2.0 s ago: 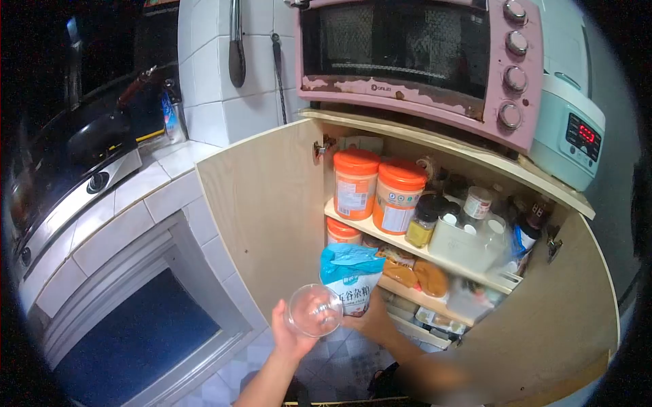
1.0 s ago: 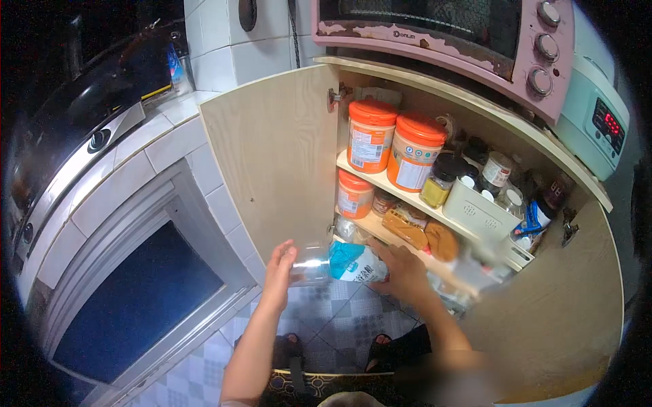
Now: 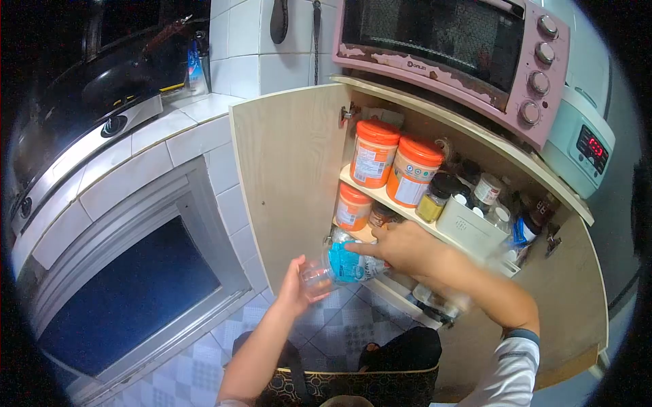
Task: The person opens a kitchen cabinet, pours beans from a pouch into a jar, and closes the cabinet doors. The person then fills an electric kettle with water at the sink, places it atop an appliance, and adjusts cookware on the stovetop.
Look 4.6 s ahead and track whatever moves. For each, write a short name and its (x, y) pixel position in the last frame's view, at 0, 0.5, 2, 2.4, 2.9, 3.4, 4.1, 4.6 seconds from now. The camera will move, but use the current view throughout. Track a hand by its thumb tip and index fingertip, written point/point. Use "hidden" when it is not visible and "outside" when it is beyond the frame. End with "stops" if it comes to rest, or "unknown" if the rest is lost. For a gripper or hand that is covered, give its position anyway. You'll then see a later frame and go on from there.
blue and white bean pouch: (354, 264) (350, 261) (351, 238) (350, 231) (346, 228) (337, 229) stops
clear plastic jar: (319, 275) (320, 275) (323, 265) stops
left hand: (303, 255)/(318, 262) (303, 254)/(321, 261) (302, 249)/(326, 249) stops
right hand: (388, 257)/(355, 249) (382, 250)/(350, 246) (379, 216)/(346, 220) (396, 223)/(342, 212) (392, 219)/(338, 208) (369, 212)/(324, 210) stops

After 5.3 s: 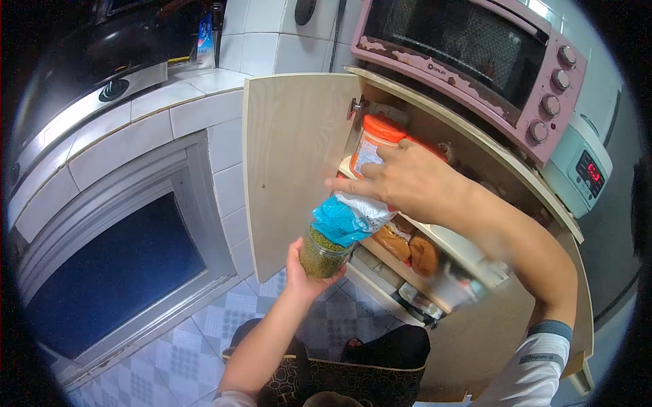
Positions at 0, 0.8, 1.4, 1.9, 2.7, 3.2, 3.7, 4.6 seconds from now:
blue and white bean pouch: (351, 217) (349, 212) (359, 212) (385, 209) (378, 211) (421, 216) (429, 198) (219, 62)
clear plastic jar: (326, 251) (330, 255) (332, 253) (331, 250) (331, 250) (328, 250) (321, 246) (284, 246)
left hand: (301, 238)/(330, 234) (308, 238)/(338, 235) (312, 237)/(341, 235) (309, 238)/(338, 233) (310, 239)/(339, 235) (306, 239)/(336, 235) (295, 240)/(327, 234) (260, 238)/(300, 232)
right hand: (387, 201)/(336, 184) (380, 185)/(337, 177) (397, 188)/(353, 175) (424, 202)/(393, 173) (412, 193)/(384, 178) (433, 209)/(457, 182) (428, 215)/(449, 196) (189, 50)/(194, 61)

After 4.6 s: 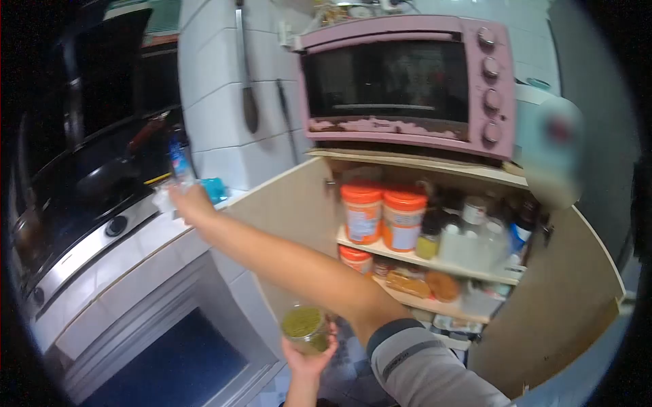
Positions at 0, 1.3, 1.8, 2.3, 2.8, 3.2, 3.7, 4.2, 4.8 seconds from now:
clear plastic jar: (307, 330) (334, 321) (338, 331) (339, 333) (338, 333) (339, 328) (340, 334) (341, 331) (382, 214)
black jar lid: hidden (392, 256) (338, 314) (336, 316) (335, 319) (335, 311) (342, 315) (355, 320) (400, 224)
left hand: (284, 329)/(316, 314) (313, 320)/(341, 307) (318, 320)/(341, 309) (321, 319)/(342, 310) (319, 319)/(342, 310) (318, 319)/(343, 309) (320, 319)/(345, 310) (321, 319)/(340, 309) (353, 296)/(359, 293)
right hand: (170, 191)/(178, 197) (399, 273)/(395, 230) (354, 329)/(318, 294) (356, 328)/(316, 310) (354, 333)/(319, 315) (331, 312)/(345, 283) (357, 339)/(322, 313) (355, 343)/(340, 311) (392, 242)/(392, 214)

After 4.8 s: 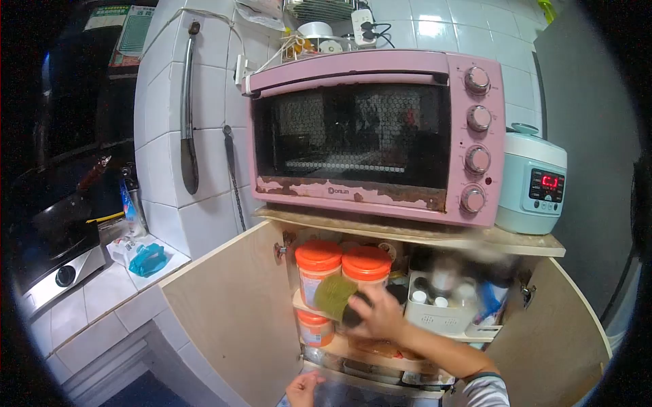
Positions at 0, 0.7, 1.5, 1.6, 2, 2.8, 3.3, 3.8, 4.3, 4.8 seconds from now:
left hand: (308, 375)/(315, 370) (325, 358)/(332, 363) (339, 365)/(338, 363) (340, 366)/(339, 363) (340, 366)/(339, 363) (342, 305)/(303, 284) (344, 306)/(310, 285) (325, 347)/(321, 351) (302, 362)/(301, 362) (286, 378)/(291, 390)
right hand: (348, 326)/(348, 299) (357, 239)/(374, 217) unknown

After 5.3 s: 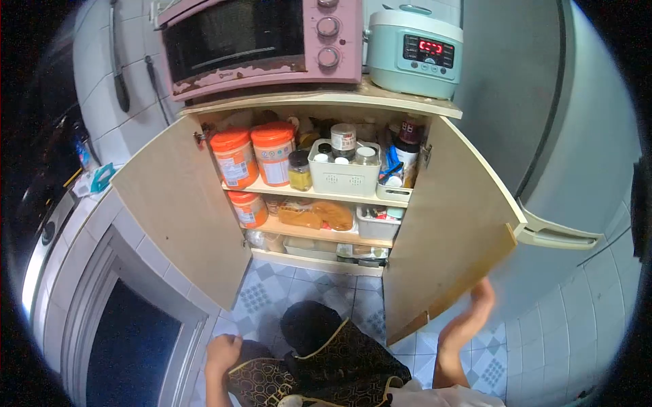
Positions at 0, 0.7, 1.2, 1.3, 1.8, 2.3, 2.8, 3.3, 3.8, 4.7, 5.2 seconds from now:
light wood cabinet door: (185, 209) (185, 209) (185, 209) (185, 206) (238, 194) (261, 177) (250, 184) stops
light wood cabinet door: (450, 229) (362, 177) (344, 174) stops
left hand: (242, 338)/(237, 343) (217, 367)/(217, 369) (199, 380)/(198, 380) (196, 381)/(197, 381) (195, 381)/(196, 381) (252, 318)/(252, 321) (288, 327)/(287, 329) (276, 338)/(279, 338) (247, 324)/(250, 323) (304, 380)/(290, 382) unknown
right hand: (487, 299)/(481, 277) (291, 201)/(299, 177) (171, 271)/(165, 258) (159, 277)/(153, 265) (240, 250)/(241, 248) (274, 198)/(277, 193) (278, 216)/(279, 209) (268, 348)/(268, 346) (260, 314)/(264, 317) (289, 336)/(279, 331) unknown

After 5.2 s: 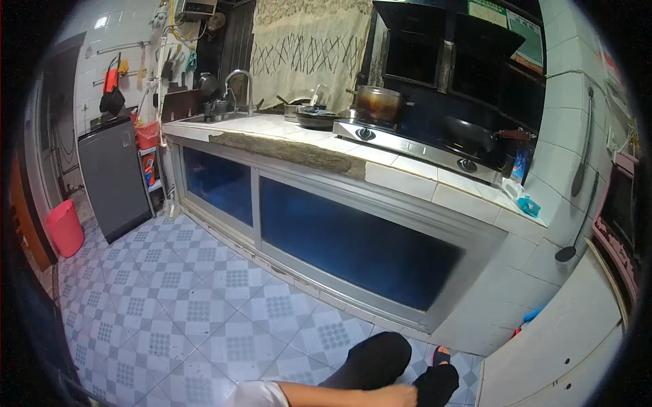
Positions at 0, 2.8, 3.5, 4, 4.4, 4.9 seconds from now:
blue and white bean pouch: (522, 198) (500, 218) (248, 117) (195, 101) (174, 112) (165, 118)

